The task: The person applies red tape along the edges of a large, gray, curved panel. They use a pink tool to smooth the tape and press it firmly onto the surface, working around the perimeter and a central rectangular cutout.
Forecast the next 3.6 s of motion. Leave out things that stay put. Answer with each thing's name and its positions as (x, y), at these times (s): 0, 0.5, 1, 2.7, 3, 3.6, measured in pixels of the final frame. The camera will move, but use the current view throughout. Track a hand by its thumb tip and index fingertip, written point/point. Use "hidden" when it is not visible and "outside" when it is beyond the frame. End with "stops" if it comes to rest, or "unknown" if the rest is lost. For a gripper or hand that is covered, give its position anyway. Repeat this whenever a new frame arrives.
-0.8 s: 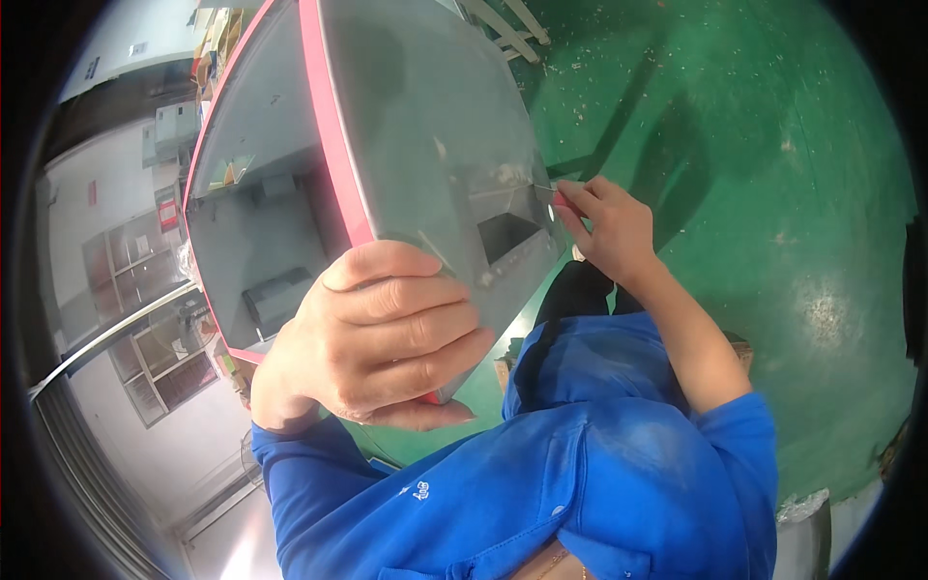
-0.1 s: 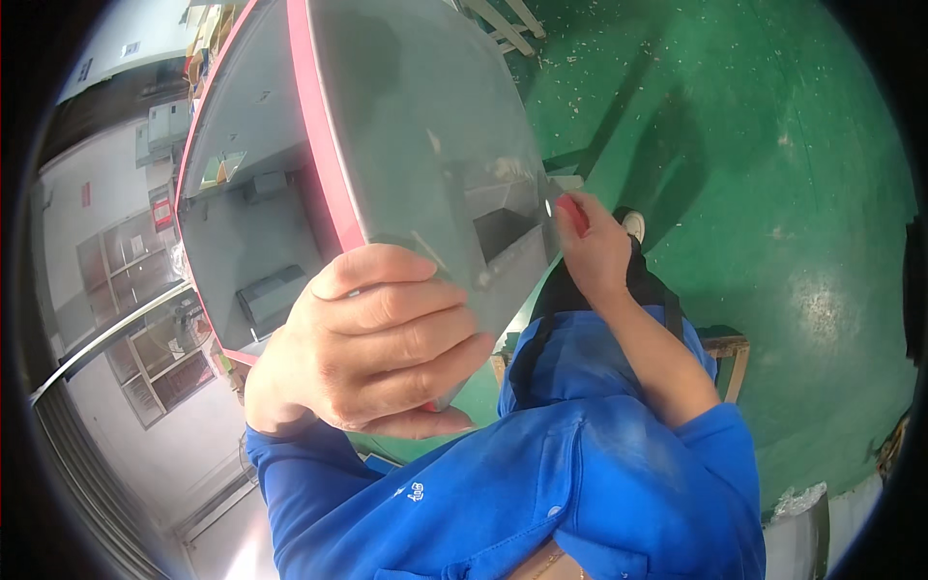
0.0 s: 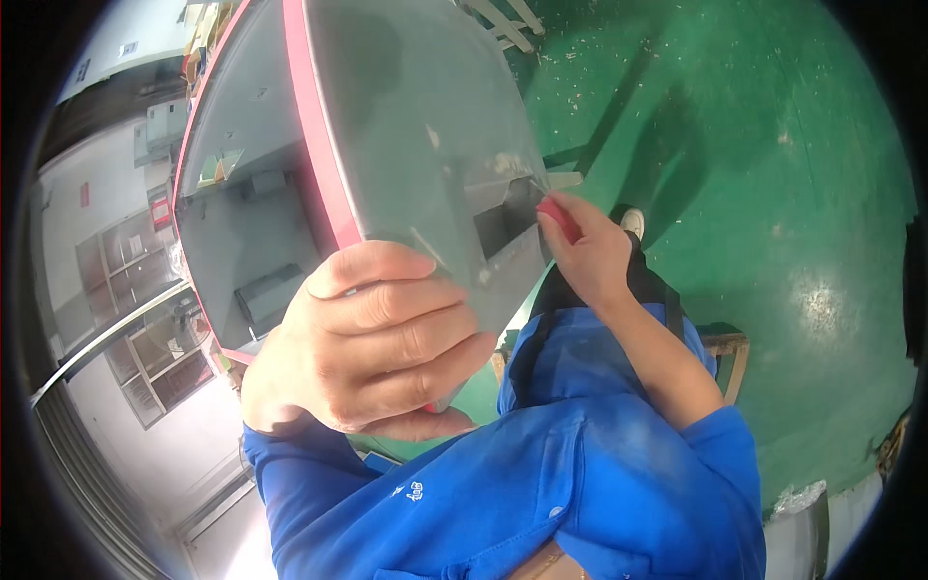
pink-handled scraper tool: (555, 215) (561, 216) (554, 214) (581, 203) (553, 199) (561, 211)
right hand: (550, 215)/(557, 195) (548, 213)/(556, 197) (544, 215)/(551, 200) (560, 205)/(570, 193) (544, 208)/(549, 188) (570, 224)/(568, 201)

